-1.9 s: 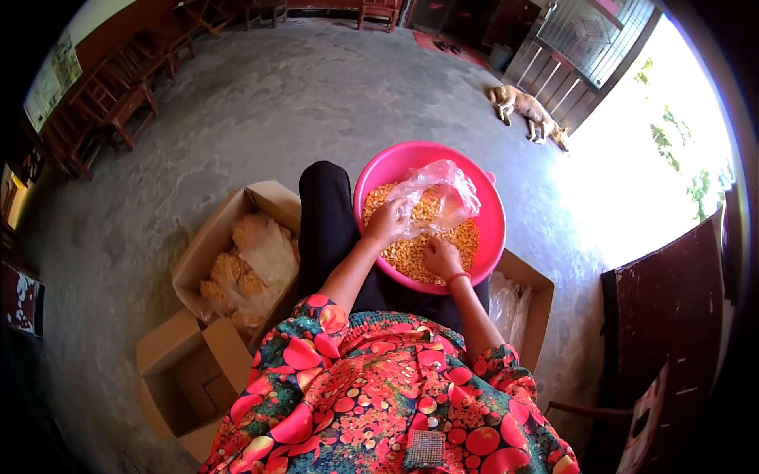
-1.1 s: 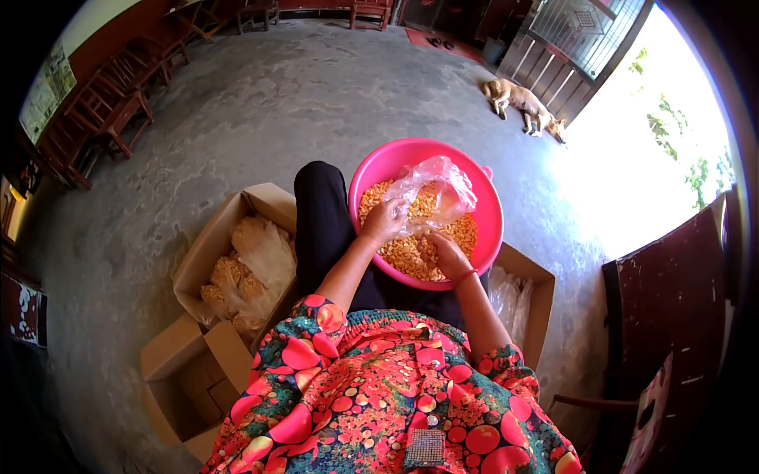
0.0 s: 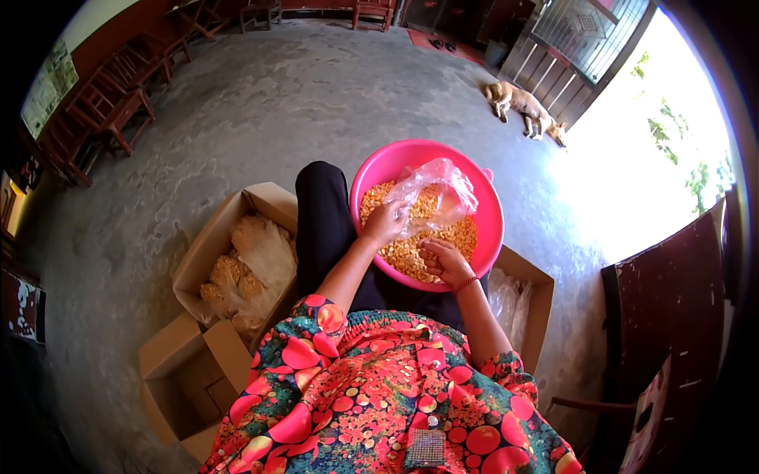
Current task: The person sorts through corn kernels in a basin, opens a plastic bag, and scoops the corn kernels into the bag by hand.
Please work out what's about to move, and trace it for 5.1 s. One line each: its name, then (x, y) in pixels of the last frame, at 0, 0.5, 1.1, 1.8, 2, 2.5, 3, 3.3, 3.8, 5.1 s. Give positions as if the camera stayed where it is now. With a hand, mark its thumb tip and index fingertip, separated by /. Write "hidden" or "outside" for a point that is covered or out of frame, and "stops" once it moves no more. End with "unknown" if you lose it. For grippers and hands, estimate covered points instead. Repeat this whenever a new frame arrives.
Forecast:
right hand: (426, 242)/(422, 245) (445, 204)/(439, 200) (408, 256)/(415, 256) (431, 239)/(427, 250) (422, 251)/(420, 259) (420, 251)/(414, 259) (435, 199)/(437, 190) (431, 239)/(431, 242) (407, 256)/(415, 256) (425, 245)/(420, 251)

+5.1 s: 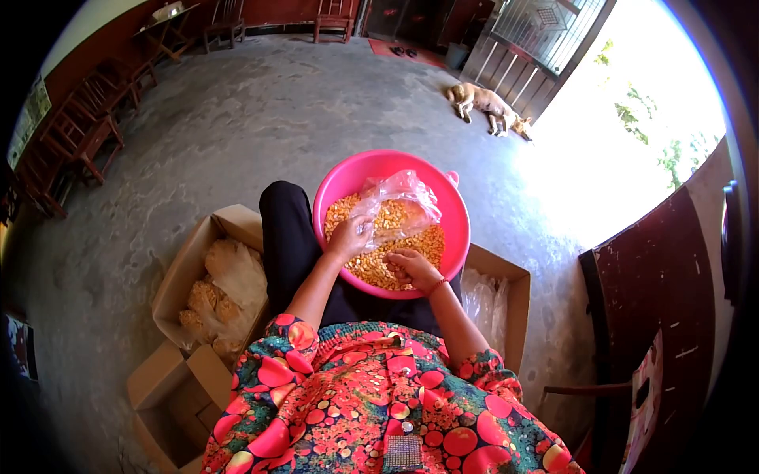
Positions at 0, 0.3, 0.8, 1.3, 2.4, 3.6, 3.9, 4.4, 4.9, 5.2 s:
left hand: (370, 228)/(371, 220) (370, 228)/(371, 220) (371, 227)/(372, 219) (370, 229)/(371, 220) (370, 229)/(372, 219) (364, 224)/(361, 205) (367, 224)/(366, 210) (368, 229)/(369, 218) stops
right hand: (391, 254)/(387, 260) (391, 244)/(387, 251) (403, 233)/(398, 236) (375, 263)/(381, 262) (388, 254)/(384, 261) (397, 229)/(393, 233) (375, 263)/(383, 263) (382, 256)/(381, 263) stops

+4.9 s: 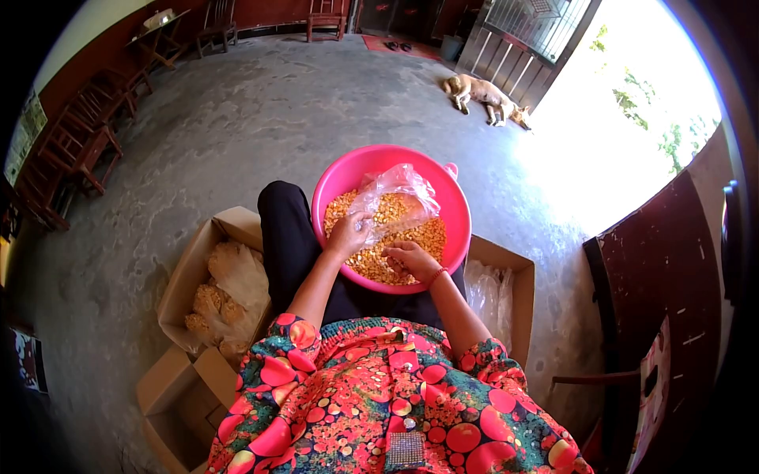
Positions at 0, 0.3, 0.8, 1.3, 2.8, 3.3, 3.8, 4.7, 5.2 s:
right hand: (389, 249)/(386, 256) (387, 251)/(383, 258) (386, 253)/(380, 257) (406, 216)/(402, 216) (399, 242)/(393, 250) (394, 253)/(389, 255) (391, 248)/(387, 249) (379, 263)/(386, 261) (390, 250)/(391, 252)

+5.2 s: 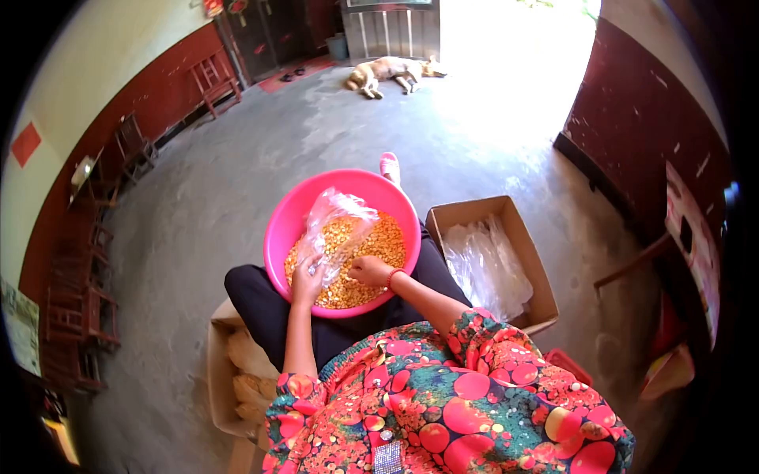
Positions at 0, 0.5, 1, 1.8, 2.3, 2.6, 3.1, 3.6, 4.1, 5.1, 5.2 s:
left hand: (324, 266)/(322, 257) (325, 266)/(323, 257) (324, 267)/(326, 258) (309, 264)/(302, 255) (311, 264)/(305, 253) (313, 265)/(305, 251) (316, 265)/(314, 252) stops
right hand: (350, 273)/(354, 273) (347, 272)/(356, 278) (352, 263)/(355, 271) (353, 267)/(350, 271) (328, 229)/(327, 222) (355, 262)/(356, 261) (347, 280)/(352, 277) (351, 265)/(354, 270) (351, 271)/(354, 277) stops

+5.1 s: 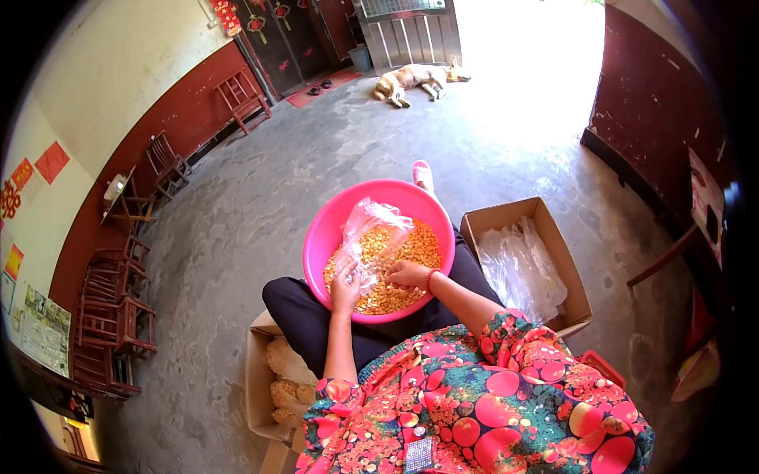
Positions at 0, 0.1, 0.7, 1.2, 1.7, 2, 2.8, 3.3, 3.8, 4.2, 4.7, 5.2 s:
right hand: (387, 278)/(387, 285) (387, 279)/(387, 285) (385, 279)/(385, 285) (371, 243)/(371, 239) (380, 293)/(386, 290) (380, 291)/(382, 291) (381, 280)/(385, 287) (384, 287)/(383, 290) (379, 263)/(382, 268) (379, 254)/(378, 249) (380, 291)/(387, 290) (380, 277)/(380, 283)

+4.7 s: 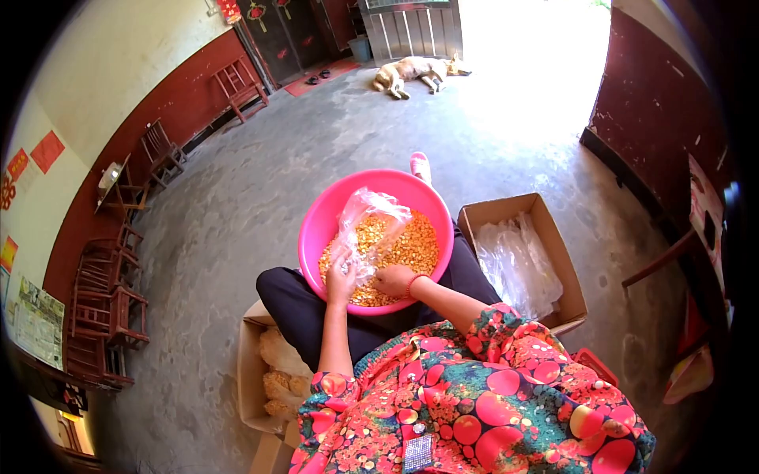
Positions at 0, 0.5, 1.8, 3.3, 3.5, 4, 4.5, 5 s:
right hand: (376, 283)/(383, 282) (376, 269)/(376, 275) (373, 273)/(370, 266) (389, 243)/(388, 250) (390, 238)/(387, 242) (383, 270)/(385, 267) (378, 286)/(381, 284) (381, 274)/(385, 281)

